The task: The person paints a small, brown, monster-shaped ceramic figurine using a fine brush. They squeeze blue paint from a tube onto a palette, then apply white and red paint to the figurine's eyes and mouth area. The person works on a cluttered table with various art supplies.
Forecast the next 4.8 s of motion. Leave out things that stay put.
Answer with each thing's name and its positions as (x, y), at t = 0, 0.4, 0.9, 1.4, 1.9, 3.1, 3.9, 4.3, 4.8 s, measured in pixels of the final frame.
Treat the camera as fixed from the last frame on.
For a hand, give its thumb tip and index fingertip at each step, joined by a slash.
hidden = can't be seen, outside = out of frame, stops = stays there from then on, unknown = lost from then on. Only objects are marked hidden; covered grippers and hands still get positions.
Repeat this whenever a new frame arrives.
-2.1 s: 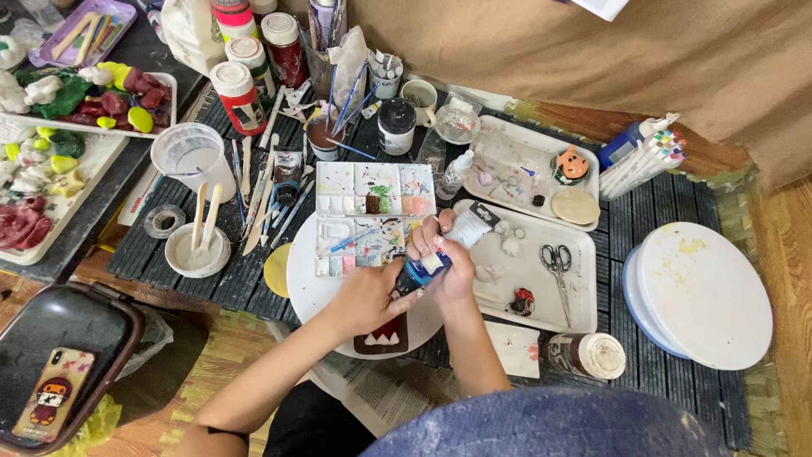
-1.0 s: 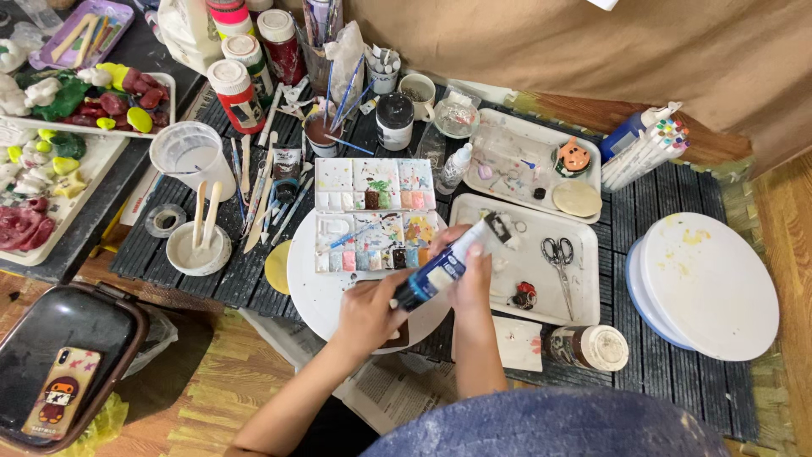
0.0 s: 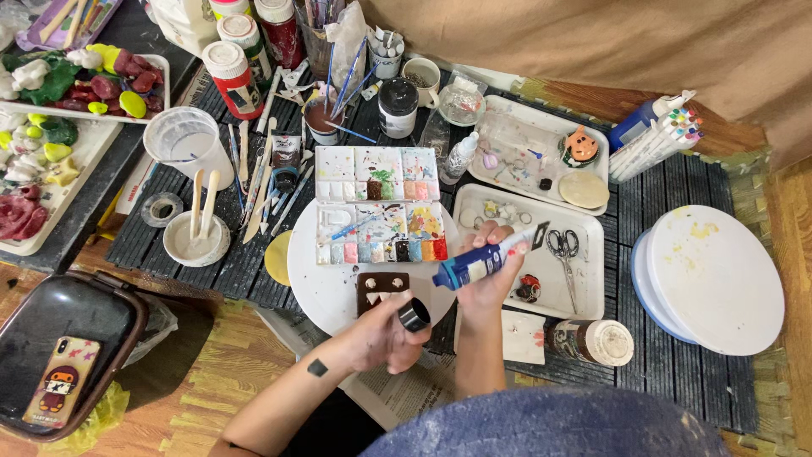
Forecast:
blue and silver paint tube: (487, 260) (463, 217) (440, 199) (439, 200) (445, 198) (464, 208) (494, 250) (498, 267) (484, 262)
black tube cap: (414, 315) (348, 278) (344, 261) (349, 264) (349, 263) (347, 262) (433, 286) (430, 290) (422, 281)
left hand: (412, 307)/(431, 321) (364, 290)/(352, 264) (357, 268)/(346, 248) (362, 272)/(350, 251) (362, 273)/(349, 252) (360, 272)/(341, 246) (438, 311)/(426, 269) (438, 317)/(428, 275) (432, 300)/(426, 257)
right hand: (525, 246)/(493, 247) (459, 212)/(454, 203) (430, 197)/(427, 194) (431, 197)/(428, 194) (438, 193)/(431, 188) (483, 192)/(463, 191) (523, 236)/(498, 226) (509, 270)/(498, 247) (483, 261)/(476, 248)

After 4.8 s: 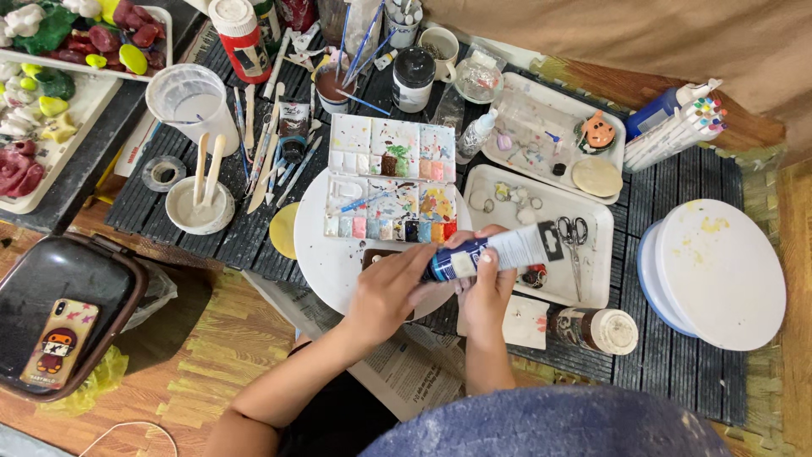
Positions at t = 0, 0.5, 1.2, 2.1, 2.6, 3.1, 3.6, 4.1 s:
blue and silver paint tube: (490, 253) (496, 267) (498, 279) (487, 289) (489, 306) (491, 305) (363, 170) (296, 122)
black tube cap: (425, 269) (437, 284) (434, 292) (422, 300) (426, 316) (433, 307) (316, 194) (276, 139)
left hand: (433, 288)/(430, 244) (431, 288)/(433, 279) (439, 315)/(436, 273) (425, 303)/(437, 285) (429, 333)/(437, 304) (433, 333)/(431, 285) (329, 212)/(315, 186) (287, 155)/(261, 132)
right hand: (489, 251)/(482, 237) (510, 266)/(496, 251) (505, 282)/(493, 263) (485, 288)/(475, 273) (509, 314)/(503, 282) (518, 308)/(504, 292) (555, 275)/(504, 226) (579, 276)/(546, 237)

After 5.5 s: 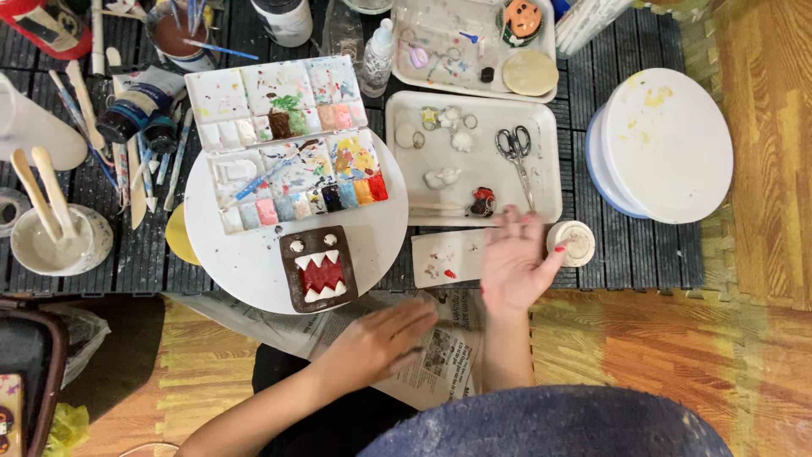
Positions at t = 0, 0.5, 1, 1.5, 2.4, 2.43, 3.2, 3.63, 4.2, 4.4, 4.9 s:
paint-stained blue paintbrush: (264, 176) (264, 176) (264, 176) (264, 176) (264, 176) (264, 176) (264, 176) (259, 185) (285, 206) (346, 241) (355, 247)
paint-stained white tissue: (452, 256) (452, 256) (442, 263) (441, 257) (448, 257) (448, 256) (407, 282) stops
left hand: (417, 357)/(429, 316) (412, 341)/(421, 308) (412, 295)/(420, 283) (439, 297)/(441, 278) (429, 304)/(445, 287) (428, 304)/(445, 287) (376, 343)/(391, 321) (231, 225)/(221, 211) (257, 223)/(256, 213) (315, 282)/(312, 267) (327, 290)/(322, 272)
right hand: (570, 237)/(527, 219) (525, 220)/(499, 211) (545, 245)/(508, 226) (536, 257)/(495, 234) (538, 273)/(502, 245) (540, 271)/(504, 244) (500, 243)/(490, 242) (404, 254)/(412, 252) (412, 258)/(412, 249) (391, 269)/(390, 246) (369, 268)/(371, 236)

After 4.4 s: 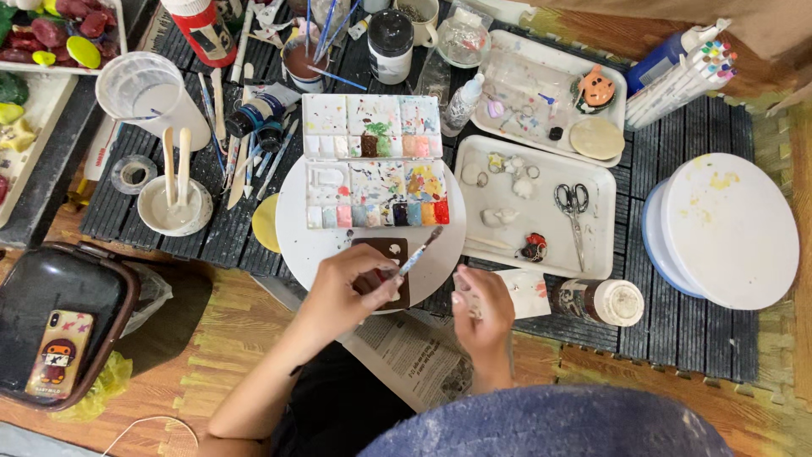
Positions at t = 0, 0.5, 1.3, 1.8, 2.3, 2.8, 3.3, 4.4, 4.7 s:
paint-stained blue paintbrush: (412, 260) (421, 267) (441, 266) (504, 251) (489, 246) (488, 250) (488, 246) (447, 243) (444, 244)
left hand: (394, 285)/(393, 272) (404, 294)/(402, 278) (434, 282)/(435, 276) (360, 260)/(351, 235) (359, 255)/(350, 235) (360, 256)/(351, 235) (360, 257)/(351, 235) (348, 254)/(347, 235) (350, 257)/(347, 234)
right hand: (459, 290)/(464, 269) (441, 284)/(451, 255) (416, 321)/(414, 315) (533, 280)/(526, 264) (518, 266)/(511, 255) (516, 266)/(509, 256) (516, 254)/(509, 248) (469, 262)/(469, 254) (465, 264)/(465, 255)

